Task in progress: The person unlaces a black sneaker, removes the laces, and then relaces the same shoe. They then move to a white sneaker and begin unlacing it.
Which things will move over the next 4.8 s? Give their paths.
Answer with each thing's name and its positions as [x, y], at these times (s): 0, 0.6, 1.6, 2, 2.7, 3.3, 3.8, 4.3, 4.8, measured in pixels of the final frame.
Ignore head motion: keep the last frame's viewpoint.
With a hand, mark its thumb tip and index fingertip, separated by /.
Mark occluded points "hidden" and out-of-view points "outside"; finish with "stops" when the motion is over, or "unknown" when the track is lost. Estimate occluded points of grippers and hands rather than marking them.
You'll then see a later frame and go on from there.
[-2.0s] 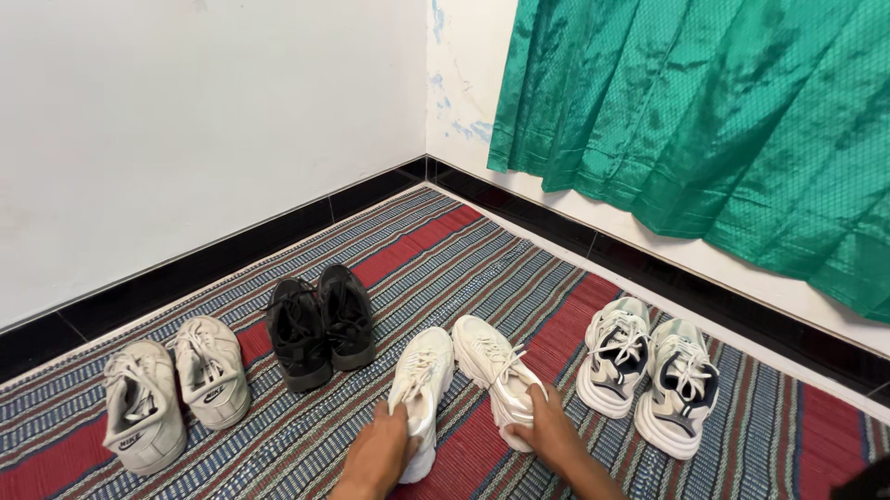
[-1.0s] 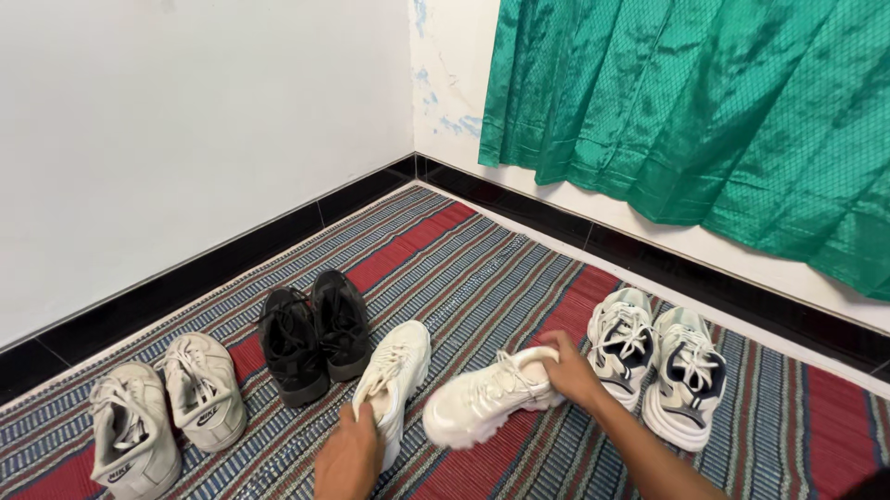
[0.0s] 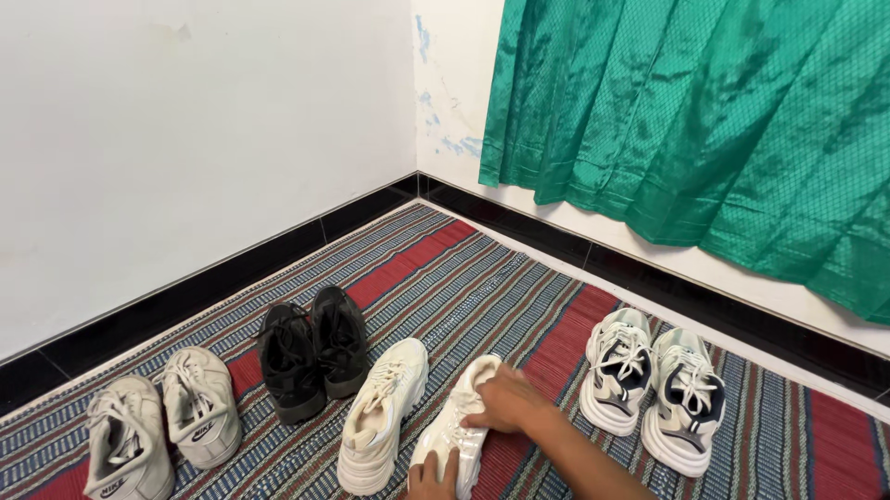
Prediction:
white shoelace: [462, 412] [462, 412] [502, 380] [508, 373] [512, 370] [517, 370] [507, 380] [502, 381] [500, 361]
left hand: [448, 474]/[456, 444] [456, 479]/[460, 453] [456, 394]/[447, 399] [465, 395]/[455, 395] [451, 413]/[441, 419] [461, 406]/[456, 409] [449, 414]/[442, 416] [423, 425]/[415, 425] [409, 361]/[412, 367]
right hand: [466, 428]/[484, 400] [483, 412]/[472, 397] [480, 390]/[466, 386] [475, 405]/[467, 387] [478, 393]/[472, 394] [476, 390]/[468, 393] [484, 388]/[471, 393] stops

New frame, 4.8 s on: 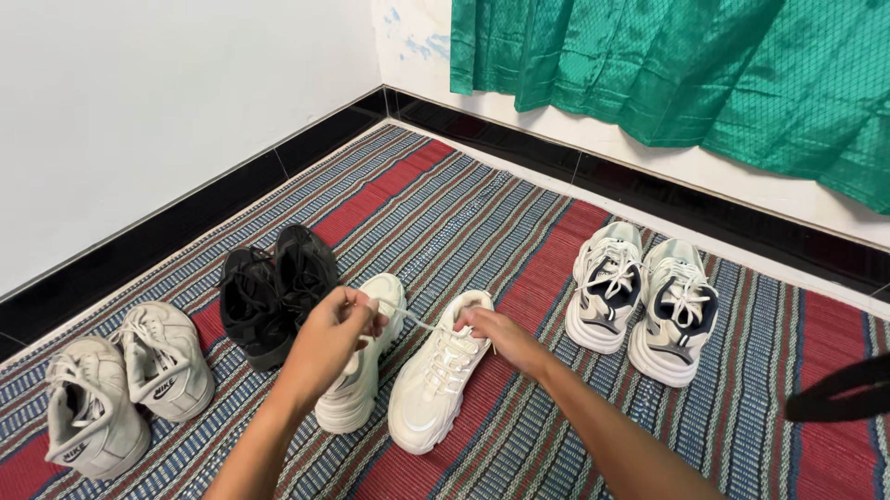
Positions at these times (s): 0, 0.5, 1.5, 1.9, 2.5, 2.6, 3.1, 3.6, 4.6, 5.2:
white chunky sneaker: [441, 371] [439, 373] [440, 375] [444, 372] [439, 377] [441, 376] [457, 376] [455, 370] [442, 353] [438, 348]
white shoelace: [424, 326] [428, 331] [442, 322] [459, 315] [439, 310] [441, 295] [454, 338] [457, 346] [459, 338] [454, 336]
left hand: [370, 305]/[375, 311] [398, 284]/[407, 302] [438, 339]/[436, 321] [424, 313]/[429, 319] [423, 279]/[437, 259] [417, 291]/[434, 269] [447, 339]/[432, 340] [450, 350]/[445, 349] [461, 342]/[449, 335] [454, 334]/[441, 329]
right hand: [466, 318]/[455, 331] [464, 299]/[455, 311] [451, 309]/[446, 316] [503, 256]/[491, 272] [463, 318]/[459, 304] [451, 337]/[453, 321] [457, 333]/[458, 325] [466, 327]/[461, 328] [471, 332]/[460, 334] [462, 326]/[453, 332]

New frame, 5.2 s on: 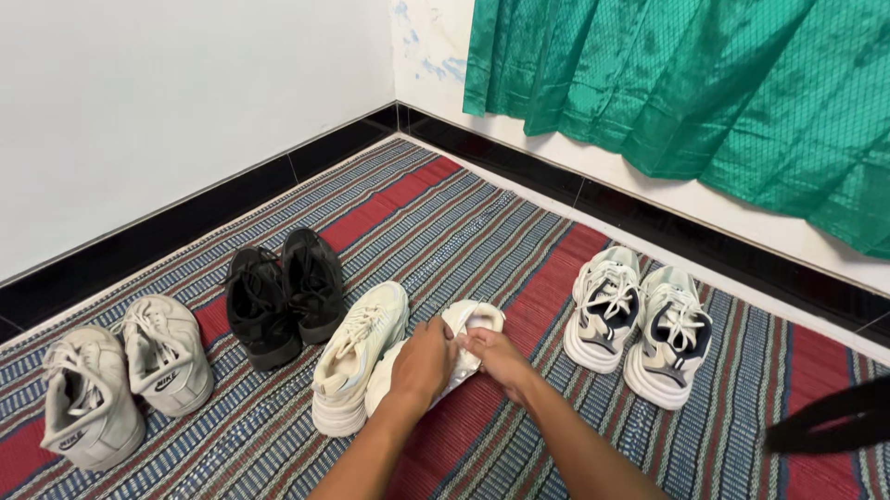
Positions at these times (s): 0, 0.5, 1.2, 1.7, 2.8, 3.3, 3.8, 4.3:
white shoelace: [455, 346] [447, 347] [447, 345] [436, 374] [472, 350] [476, 360] [474, 357] [476, 345]
left hand: [455, 344]/[442, 339] [452, 347]/[432, 342] [456, 348]/[438, 342] [420, 353]/[410, 355] [446, 366]/[448, 354] [466, 378]/[468, 346] [458, 369]/[451, 356] [462, 351]/[459, 349]
right hand: [462, 338]/[452, 343] [462, 337]/[454, 338] [462, 336]/[455, 340] [460, 336]/[454, 339] [480, 362]/[466, 336] [475, 361]/[469, 345] [476, 352]/[466, 339] [471, 352]/[462, 337]

